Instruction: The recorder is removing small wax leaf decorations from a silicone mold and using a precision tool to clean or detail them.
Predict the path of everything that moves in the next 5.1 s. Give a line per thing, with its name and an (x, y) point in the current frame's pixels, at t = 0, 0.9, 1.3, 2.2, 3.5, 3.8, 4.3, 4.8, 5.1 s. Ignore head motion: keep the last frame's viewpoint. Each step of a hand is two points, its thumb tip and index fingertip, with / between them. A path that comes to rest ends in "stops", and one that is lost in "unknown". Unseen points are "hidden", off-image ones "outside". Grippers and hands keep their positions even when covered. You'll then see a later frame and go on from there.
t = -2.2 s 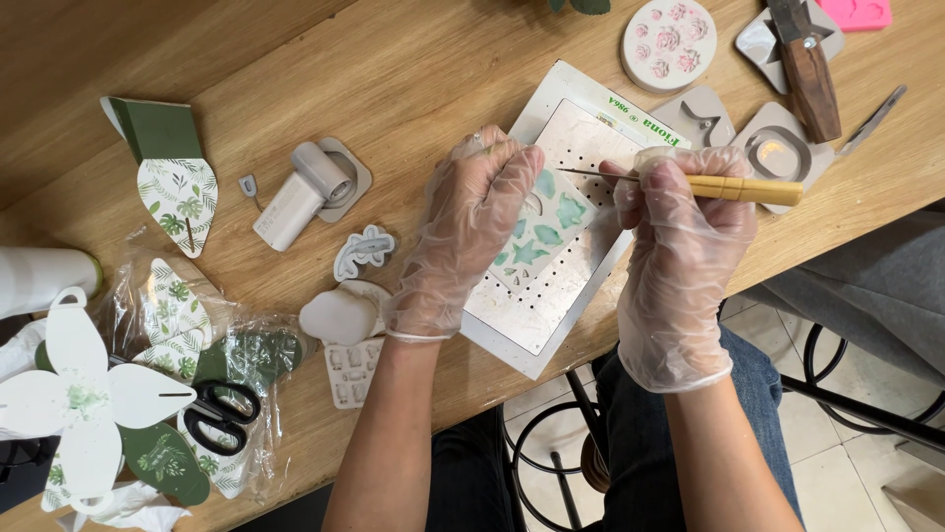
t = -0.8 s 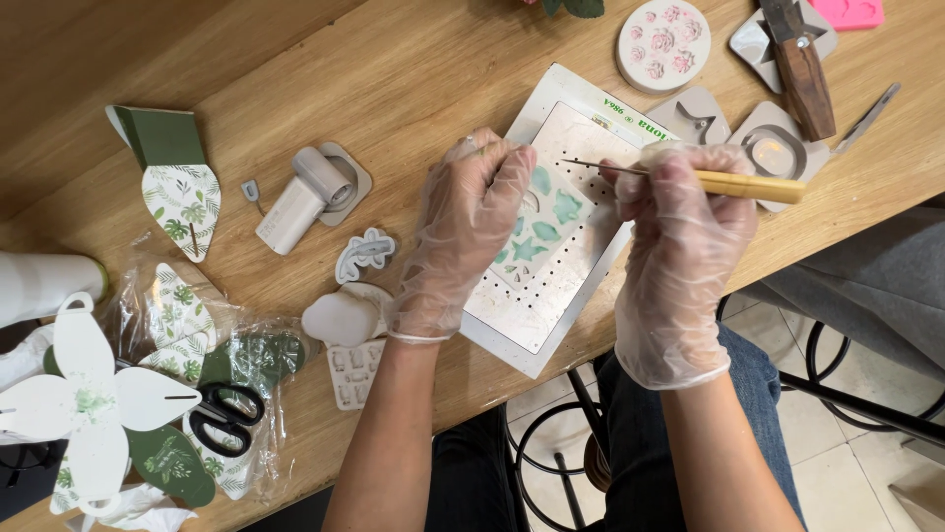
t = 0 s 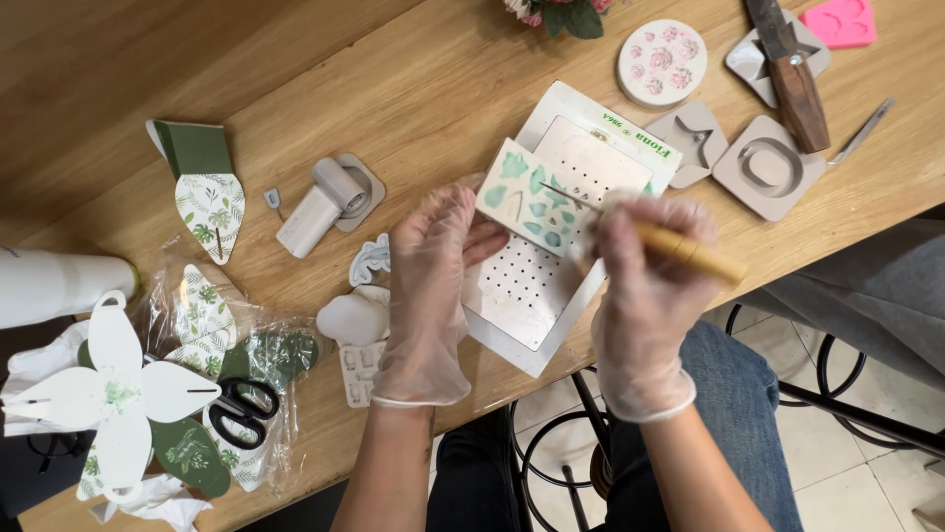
white silicone leaf mold: (532, 198) (525, 209) (522, 211) (523, 211) (519, 214) (523, 201) stops
wooden-handled needle tool: (664, 241) (557, 317) (560, 316) (576, 303) (564, 299) (585, 294) (588, 291) stops
small green wax leaf: (495, 195) (485, 223) (482, 224) (483, 225) (481, 232) (488, 224) stops
left hand: (473, 198)/(485, 186) (470, 229)/(461, 194) (465, 224)/(455, 190) (469, 226)/(455, 193) (483, 205)/(480, 212) (476, 203)/(458, 165) (477, 201)/(452, 157) (480, 209)/(455, 167) (479, 208)/(456, 168)
right hand: (602, 220)/(629, 215) (520, 279)/(537, 297) (523, 278)/(539, 302) (536, 260)/(550, 285) (529, 258)/(543, 282) (547, 252)/(563, 270) stops

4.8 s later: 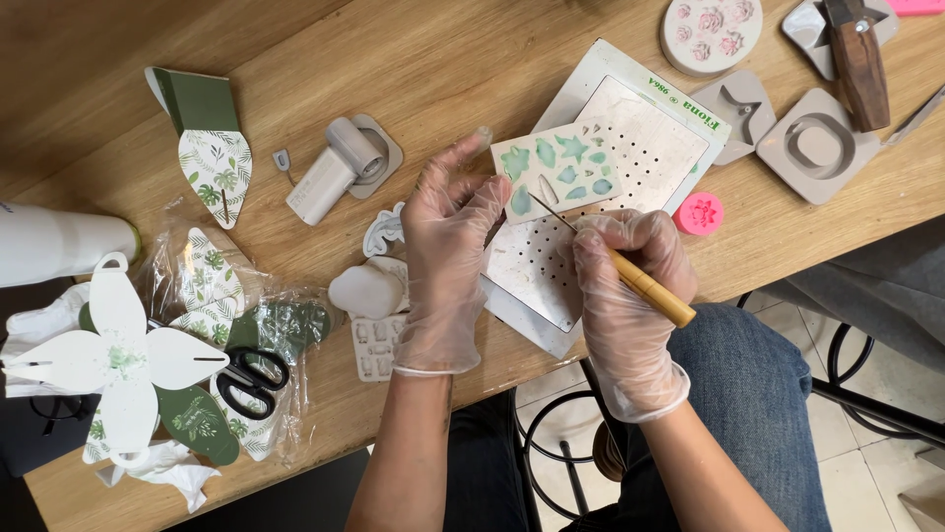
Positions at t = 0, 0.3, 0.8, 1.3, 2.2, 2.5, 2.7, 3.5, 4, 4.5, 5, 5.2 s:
white silicone leaf mold: (554, 171) (555, 174) (553, 173) (552, 171) (546, 168) (541, 167) (537, 165) (520, 168) (525, 166) stops
wooden-handled needle tool: (623, 267) (624, 268) (634, 269) (631, 273) (619, 281) (620, 282) (636, 278) (596, 331) (601, 330) (595, 325) (586, 329) (598, 325)
small green wax leaf: (520, 199) (519, 203) (516, 201) (517, 199) (519, 206) (519, 209) (514, 204) (537, 208) stops
left hand: (507, 182)/(481, 136) (505, 182)/(482, 138) (505, 178)/(475, 131) (501, 182)/(473, 138) (504, 197)/(478, 140) (501, 202)/(476, 142) (498, 202)/(459, 141) (526, 227)/(466, 173) (529, 230)/(469, 173) (533, 231)/(469, 170) (533, 226)/(473, 171) (530, 223)/(477, 173)
right hand: (585, 227)/(603, 243) (586, 230)/(602, 247) (593, 234)/(609, 253) (590, 239)/(606, 257) (575, 244)/(587, 266) (574, 246)/(587, 267) (590, 241)/(605, 254) (562, 277)/(575, 302) (569, 277)/(577, 298) (567, 274)/(574, 291) (564, 265)/(569, 303) (573, 270)/(577, 300)

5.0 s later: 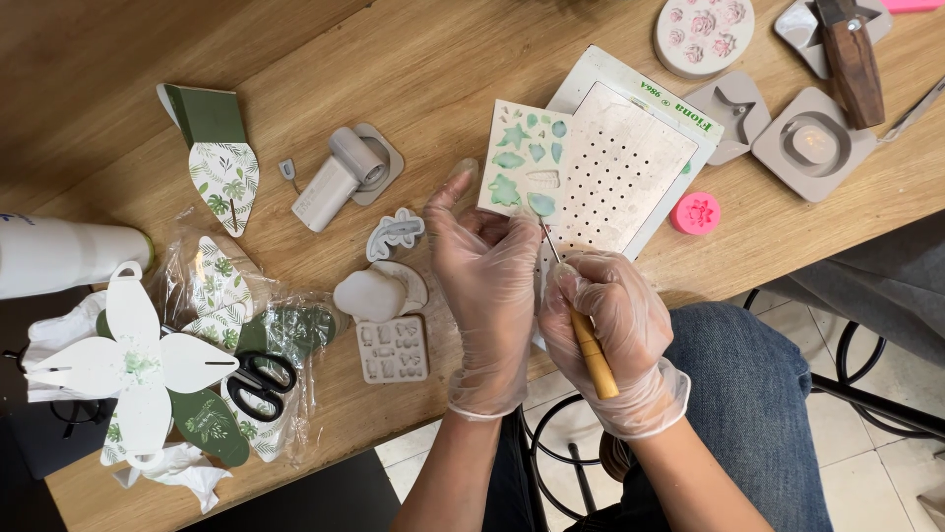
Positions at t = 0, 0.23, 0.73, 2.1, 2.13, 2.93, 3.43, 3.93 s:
white silicone leaf mold: (526, 161) (526, 161) (528, 164) (586, 158) (586, 158) (607, 155) (630, 149) (653, 144)
wooden-handled needle tool: (582, 325) (595, 321) (606, 319) (681, 227) (681, 227) (690, 228) (703, 232) (716, 241)
small green wax leaf: (540, 204) (539, 204) (540, 206) (581, 222) (581, 222) (588, 225) (602, 212) (606, 207)
left hand: (531, 224)/(471, 170) (528, 221)/(475, 171) (529, 219)/(479, 171) (557, 234)/(525, 170) (558, 235)/(525, 170) (570, 231)/(545, 173) (588, 221)/(532, 190) (621, 238)/(584, 195)
right hand: (559, 261)/(565, 299) (569, 267)/(574, 297) (570, 270)/(581, 290) (615, 219)/(656, 219) (616, 219)/(657, 218) (623, 222)/(660, 220) (636, 214)/(683, 216) (643, 225)/(696, 224)

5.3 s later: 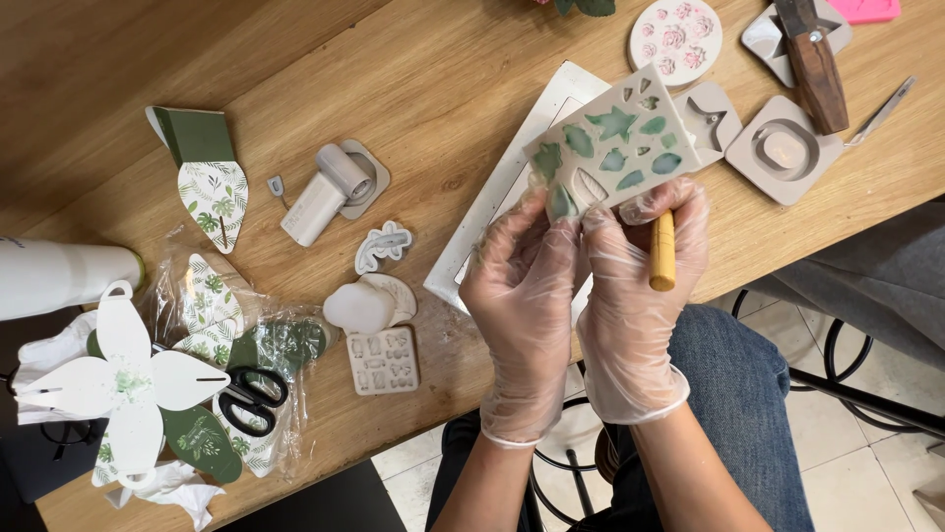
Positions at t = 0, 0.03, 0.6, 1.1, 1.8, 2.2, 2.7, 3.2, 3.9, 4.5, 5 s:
white silicone leaf mold: (608, 148) (605, 149) (572, 176) (565, 176) stops
wooden-handled needle tool: (663, 231) (660, 228) (654, 231) (646, 226) (699, 253) (679, 237) (698, 233) (689, 223) (683, 215) stops
small green wax leaf: (561, 202) (561, 204) (552, 220) (546, 219) stops
left hand: (568, 233)/(551, 198) (568, 236)/(549, 200) (572, 258)/(497, 167) (555, 252)/(503, 165) (564, 240)/(481, 154) (556, 245)/(488, 157) (544, 241)/(485, 144) (544, 242)/(490, 147) (548, 245)/(497, 157) (544, 246)/(512, 167) (548, 241)/(514, 166)
right hand: (593, 220)/(644, 217) (593, 220)/(641, 216) (588, 228)/(631, 221) (575, 232)/(617, 220) (713, 209)/(706, 224) (632, 217)/(663, 212) (670, 198)/(668, 228) (664, 186)/(651, 216) (653, 183)/(647, 207) (656, 188)/(649, 210) (641, 192)/(645, 213)

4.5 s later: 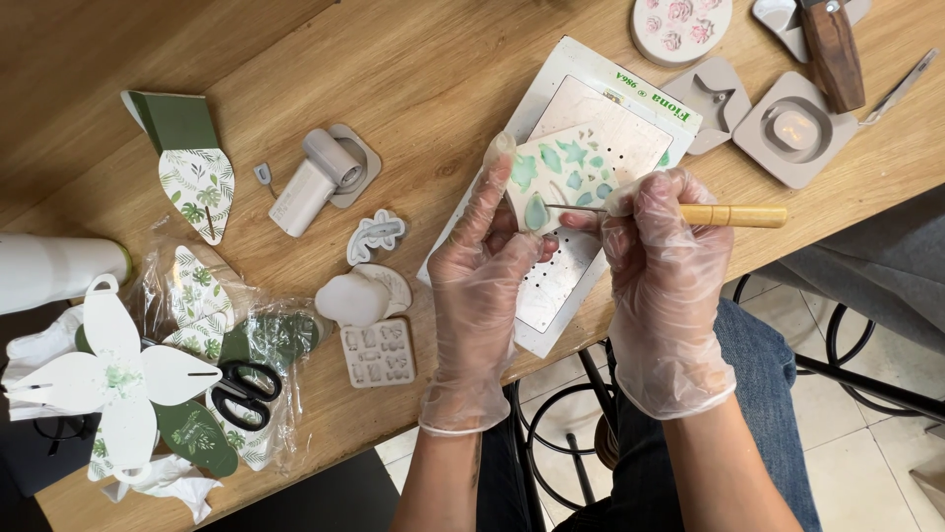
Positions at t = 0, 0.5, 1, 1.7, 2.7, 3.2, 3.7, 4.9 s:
white silicone leaf mold: (558, 176) (558, 175) (557, 174) (551, 178) (548, 187) (548, 187) (548, 187) (539, 186)
wooden-handled needle tool: (684, 214) (681, 216) (675, 230) (716, 232) (737, 221) (757, 207) (711, 164) (714, 204)
small green wax leaf: (536, 213) (536, 211) (530, 215) (531, 234) (624, 221) (673, 214) (655, 162) (661, 132)
left hand: (540, 242)/(505, 161) (544, 238)/(508, 159) (550, 238)/(532, 180) (543, 253)/(532, 218) (643, 251)/(697, 199) (614, 228)/(635, 167) (482, 268)/(474, 219) (566, 225)/(489, 120)
right hand: (656, 182)/(649, 204) (640, 186)/(644, 207) (621, 204)/(637, 226) (678, 192)/(691, 214) (683, 229)/(692, 207) (695, 209)/(711, 181) (665, 169)/(687, 137) (683, 190)/(696, 174)

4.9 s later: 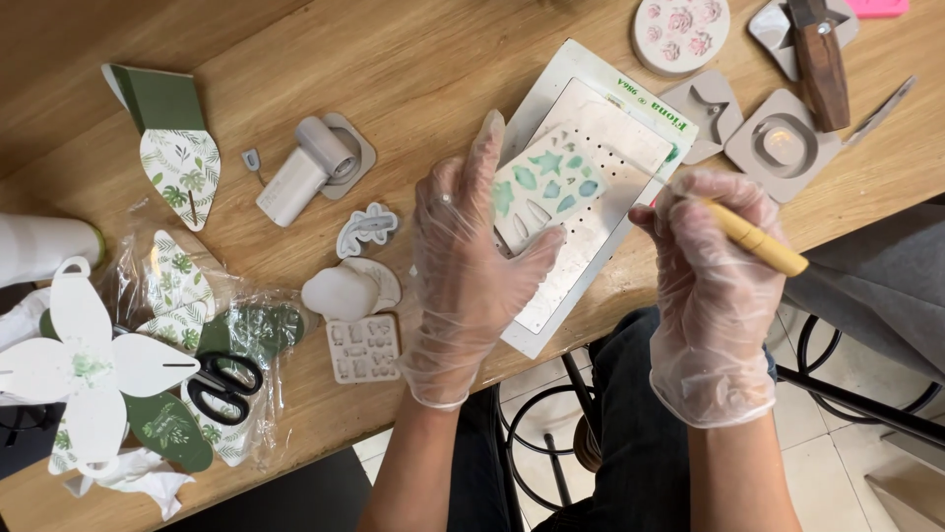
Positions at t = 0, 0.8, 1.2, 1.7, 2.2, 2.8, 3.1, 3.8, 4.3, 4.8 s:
white silicone leaf mold: (540, 189) (536, 195) (554, 206) (554, 175) stops
wooden-handled needle tool: (719, 217) (697, 219) (682, 216) (659, 224) (670, 227) (680, 222) (671, 200) (664, 191) (667, 194) (676, 198)
left hand: (563, 230)/(492, 119) (572, 242)/(497, 132) (513, 220)/(502, 144) (516, 199)/(513, 144) (506, 203)/(514, 155) stops
right hand: (689, 202)/(702, 185) (690, 194)/(670, 194) (663, 196)/(664, 195) (616, 216)/(646, 211) (633, 213)/(665, 215) (641, 204)/(674, 213) (640, 188)/(646, 187) (624, 175)/(634, 179) (633, 176)/(640, 182) (644, 178)/(652, 186)

